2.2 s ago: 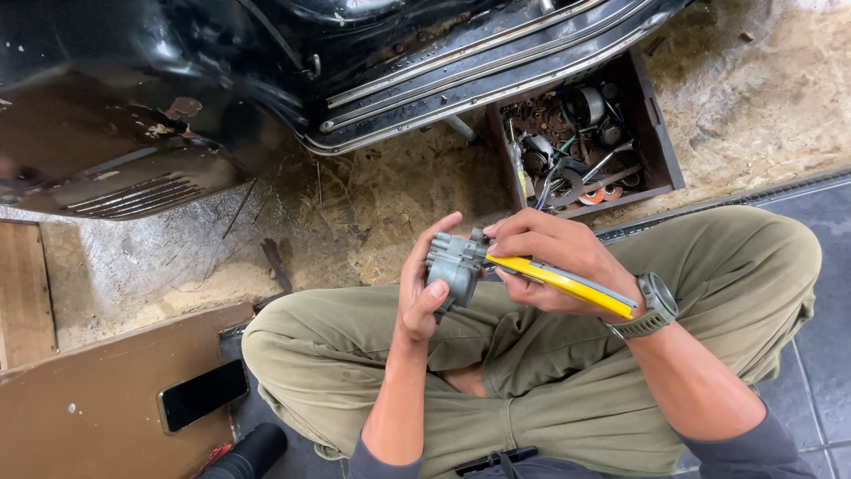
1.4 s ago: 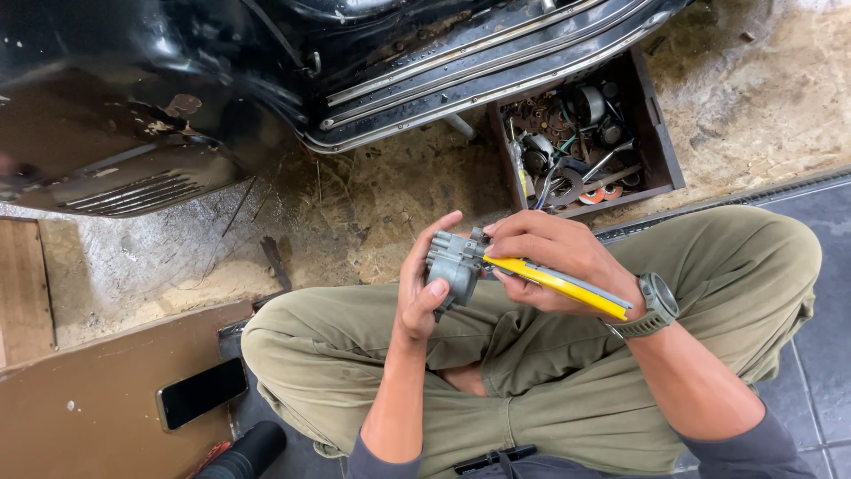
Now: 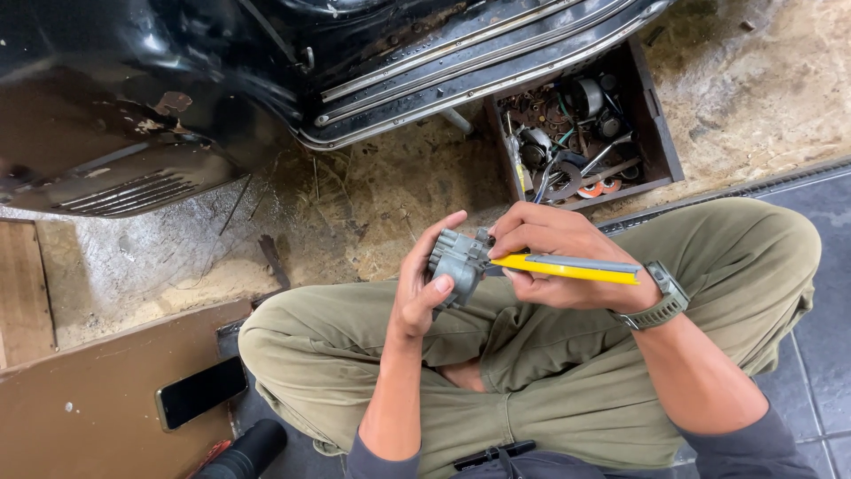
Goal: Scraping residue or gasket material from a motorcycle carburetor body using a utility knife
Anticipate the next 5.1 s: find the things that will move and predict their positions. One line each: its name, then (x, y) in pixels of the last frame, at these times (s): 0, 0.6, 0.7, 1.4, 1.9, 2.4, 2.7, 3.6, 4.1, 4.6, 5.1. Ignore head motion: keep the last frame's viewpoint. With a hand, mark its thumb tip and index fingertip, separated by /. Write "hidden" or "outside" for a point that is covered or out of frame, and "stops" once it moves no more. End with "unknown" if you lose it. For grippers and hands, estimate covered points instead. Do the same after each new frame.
left hand: (446, 283)/(462, 213) (441, 278)/(463, 212) (438, 277)/(462, 211) (435, 273)/(460, 210) (434, 275)/(460, 211) (431, 275)/(456, 211) (432, 275)/(456, 211) (431, 276)/(455, 210) (436, 282)/(455, 208) stops

